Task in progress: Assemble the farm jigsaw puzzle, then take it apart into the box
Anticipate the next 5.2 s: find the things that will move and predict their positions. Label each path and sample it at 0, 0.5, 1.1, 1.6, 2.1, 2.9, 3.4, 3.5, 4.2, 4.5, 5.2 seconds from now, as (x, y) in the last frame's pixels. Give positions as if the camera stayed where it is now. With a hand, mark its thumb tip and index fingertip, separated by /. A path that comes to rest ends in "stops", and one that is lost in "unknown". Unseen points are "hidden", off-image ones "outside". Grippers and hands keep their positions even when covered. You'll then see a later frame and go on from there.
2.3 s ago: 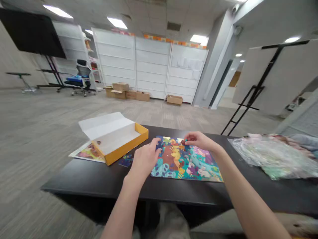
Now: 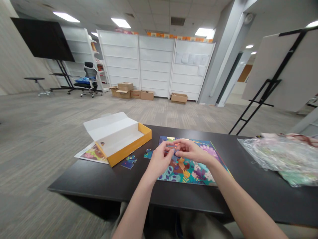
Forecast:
dark blue puzzle piece with orange motif: (171, 147) (182, 141) (179, 142) stops
teal and blue puzzle piece: (149, 153) (149, 153) (149, 153) (149, 153) (152, 153) (152, 154) (169, 151) (172, 150) (175, 147) (194, 136) (187, 140)
left hand: (174, 150)/(174, 146) (165, 156)/(168, 150) (166, 161)/(167, 157) (167, 161)/(167, 157) (148, 155)/(151, 148) (147, 153)/(152, 145) (165, 150)/(166, 145) (166, 151)/(166, 145) (173, 151)/(171, 149) (169, 158)/(170, 159) (170, 161)/(170, 160)
right hand: (176, 154)/(171, 146) (182, 142)/(181, 138) (181, 146)/(179, 142) (181, 146)/(180, 148) (182, 144)/(182, 147) (181, 143)/(181, 147) (173, 156)/(170, 148) (174, 152)/(171, 145) (178, 147)/(177, 143) (196, 134)/(195, 132) (189, 139)/(186, 137)

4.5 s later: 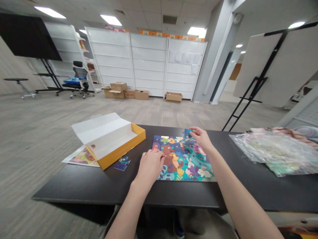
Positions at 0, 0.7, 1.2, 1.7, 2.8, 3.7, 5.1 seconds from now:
teal and blue puzzle piece: (187, 133) (181, 138) (181, 141) stops
dark blue puzzle piece with green motif: (122, 163) (122, 163) (122, 163) hidden (139, 154) (162, 155) (163, 138)
left hand: (163, 157)/(164, 158) (164, 159)/(164, 159) (164, 160)/(164, 159) (134, 154)/(135, 152) (137, 158)/(139, 146) (161, 150)/(156, 148) (166, 164)/(163, 159)
right hand: (189, 132)/(189, 129) (183, 137)/(181, 135) (186, 135)/(181, 135) (185, 139)/(181, 140) (178, 138)/(176, 138) (167, 160)/(161, 150) (168, 136)/(167, 136)

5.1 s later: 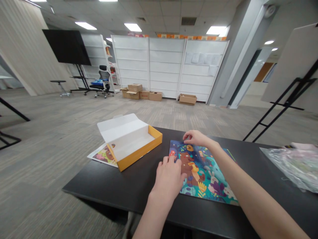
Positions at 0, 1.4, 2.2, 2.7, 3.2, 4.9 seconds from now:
clear plastic bag of puzzle pieces: (298, 169) (298, 169) outside hidden hidden (185, 142)
empty clear plastic bag: hidden (298, 169) outside outside stops
left hand: (185, 174)/(181, 168) (183, 172)/(181, 166) (184, 173)/(182, 166) (187, 173)/(185, 168) (206, 166)/(203, 164) (169, 147)/(174, 143)
right hand: (185, 142)/(184, 141) outside outside unknown

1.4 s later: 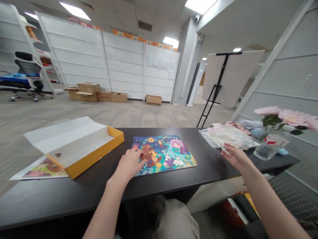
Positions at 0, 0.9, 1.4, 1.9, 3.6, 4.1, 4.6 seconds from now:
clear plastic bag of puzzle pieces: (230, 138) (238, 131) hidden hidden (140, 135) (151, 142) (142, 150)
left hand: (144, 160)/(143, 156) (145, 160)/(144, 156) (147, 160)/(146, 157) (157, 148)/(157, 148) (126, 140)/(132, 137) (137, 142)/(139, 139) (136, 147)/(134, 141)
right hand: (223, 147)/(225, 145) (239, 136)/(245, 130) unknown

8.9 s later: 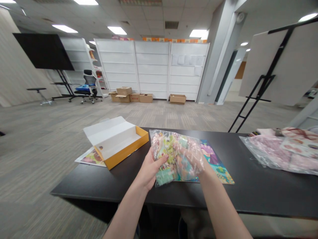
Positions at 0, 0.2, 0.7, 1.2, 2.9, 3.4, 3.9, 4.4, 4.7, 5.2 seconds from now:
clear plastic bag of puzzle pieces: (174, 157) (167, 152) (160, 144) (165, 153) (171, 157) (167, 155) (153, 146) (158, 146) (162, 150) (171, 158)
small bunch of yellow-green puzzle pieces: hidden (188, 137) (195, 155) (193, 158) stops
bunch of yellow and brown puzzle pieces: hidden hidden hidden hidden hidden (176, 148) (194, 149) (177, 160) stops
left hand: (171, 155)/(164, 143) (162, 151)/(157, 142) (142, 146)/(145, 139) (158, 149)/(157, 143) (154, 144)/(157, 140) (150, 145)/(156, 144) (136, 143)/(143, 138) (140, 143)/(148, 138) (144, 144)/(150, 141) (157, 146)/(159, 144)
right hand: (176, 143)/(173, 139) (186, 138)/(185, 135) (193, 152)/(194, 147) (205, 138)/(204, 138) unknown

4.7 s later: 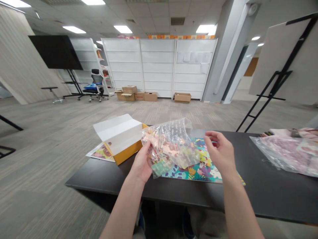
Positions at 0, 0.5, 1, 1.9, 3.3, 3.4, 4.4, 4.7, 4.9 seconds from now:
clear plastic bag of puzzle pieces: (169, 147) (179, 156) (184, 157) (182, 160) (161, 144) (162, 144) (190, 159) (190, 157) (184, 154)
bunch of red and cream puzzle pieces: hidden hidden hidden (172, 152) (221, 159) (219, 159) (228, 163) (228, 163) hidden
left hand: (152, 142)/(157, 139) (165, 144)/(167, 141) (167, 144)/(171, 141) (163, 142)/(168, 139) (141, 141)/(149, 136) (143, 141)/(151, 136) (170, 144)/(175, 142) (167, 143)/(174, 140) (162, 141)/(168, 138)
right hand: (202, 139)/(202, 136) (182, 162)/(180, 155) unknown

